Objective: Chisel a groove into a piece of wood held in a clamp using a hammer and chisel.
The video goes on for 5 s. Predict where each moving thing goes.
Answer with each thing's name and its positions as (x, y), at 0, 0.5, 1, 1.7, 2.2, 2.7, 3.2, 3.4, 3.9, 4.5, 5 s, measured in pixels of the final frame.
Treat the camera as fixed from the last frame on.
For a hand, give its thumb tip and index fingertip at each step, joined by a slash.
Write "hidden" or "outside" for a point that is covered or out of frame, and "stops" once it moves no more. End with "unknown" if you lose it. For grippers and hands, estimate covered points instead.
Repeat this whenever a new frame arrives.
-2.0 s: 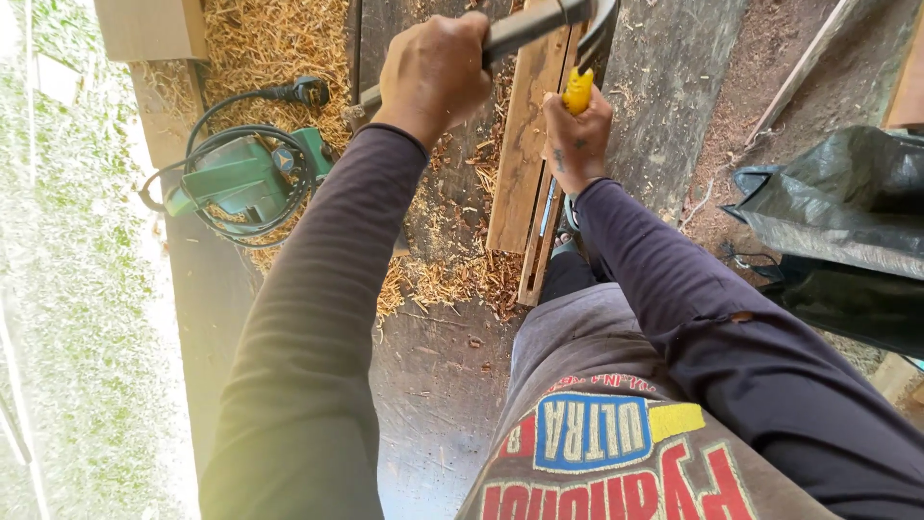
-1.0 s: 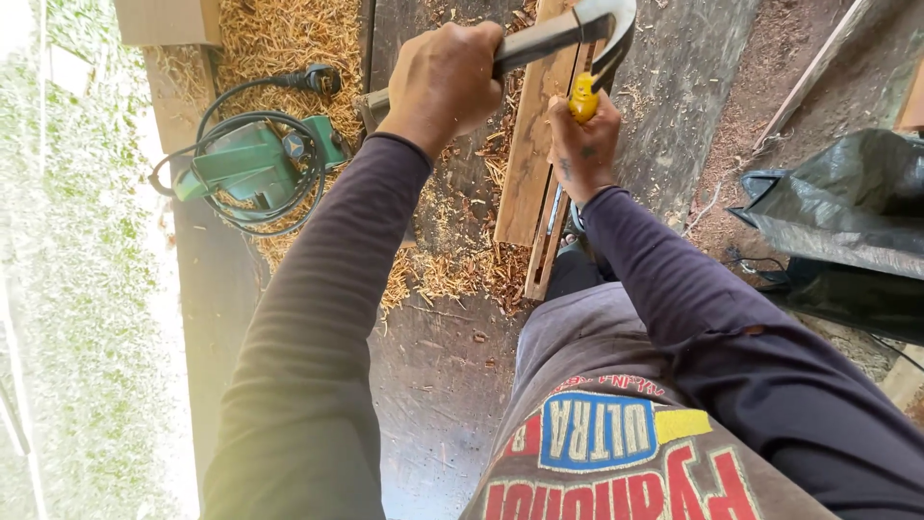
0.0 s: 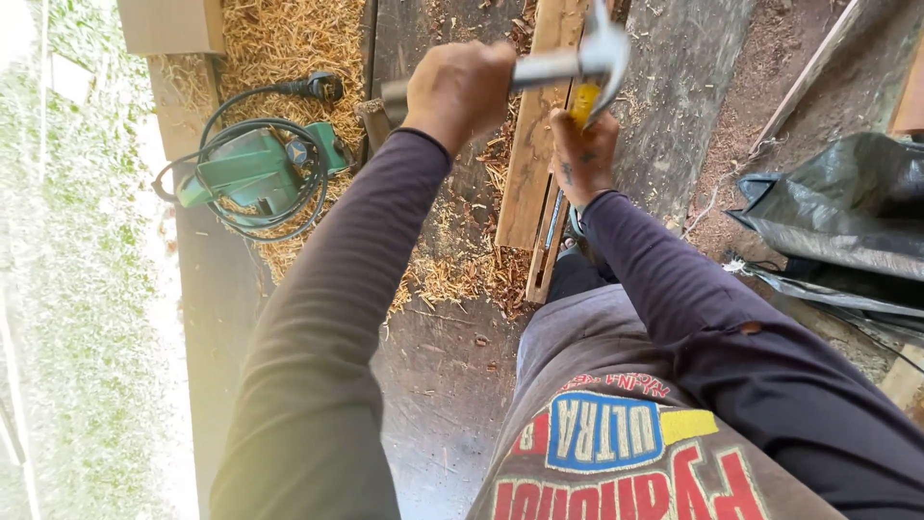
steel claw hammer: (523, 72) (519, 61) (518, 62) (512, 49) (525, 85) (523, 68) (520, 84) (524, 70) (517, 90) (529, 70) (523, 66)
left hand: (497, 57)/(495, 60) (489, 67)/(486, 62) (495, 63)/(492, 66) (487, 68)/(488, 63) (491, 80)/(501, 81) (493, 82)/(499, 77) (491, 80)/(499, 81) (496, 71)/(500, 72) (487, 89)/(490, 87) (493, 71)/(500, 70) (486, 66)/(495, 64)
right hand: (557, 114)/(560, 122) (554, 111)/(568, 119) (553, 116)/(561, 123) (568, 100)/(580, 108) (565, 113)/(566, 123) (567, 106)/(573, 120) (551, 123)/(558, 139) (553, 121)/(560, 131) (555, 119)/(558, 130) (568, 93)/(575, 103) (554, 116)/(562, 126)

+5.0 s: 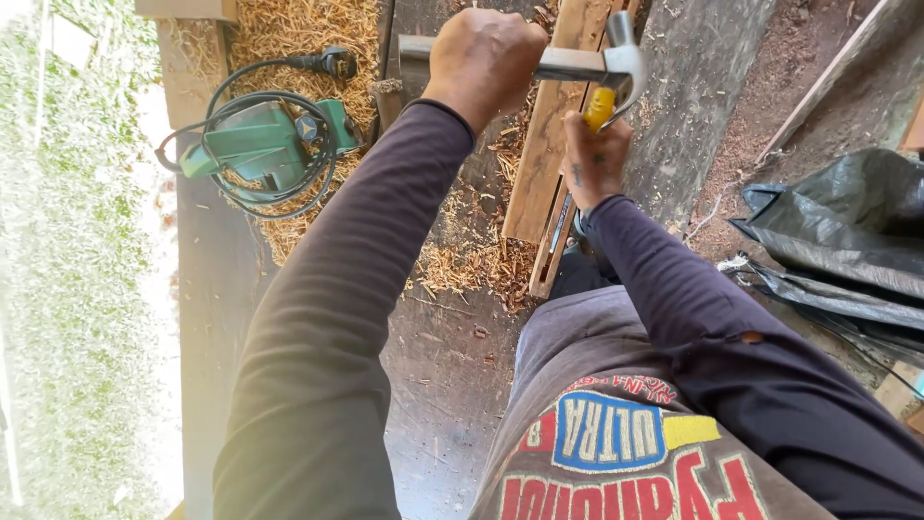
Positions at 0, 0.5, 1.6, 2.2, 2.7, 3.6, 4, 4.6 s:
steel claw hammer: (543, 62) (535, 51) (430, 155) (442, 373) (420, 298) outside outside outside
yellow-handled chisel: (582, 165) (580, 170) (662, 91) (625, 37) (586, 73) (607, 73) (606, 73) (598, 81)
left hand: (505, 59)/(514, 58) (505, 44)/(510, 45) (452, 195)/(445, 190) (463, 379)/(459, 384) (439, 304)/(426, 314) outside outside outside
right hand: (568, 115)/(575, 125) (569, 118)/(576, 128) (681, 17)/(680, 47) outside (580, 12)/(592, 22) (603, 15)/(610, 25) (599, 12)/(604, 28) (589, 25)/(598, 35)

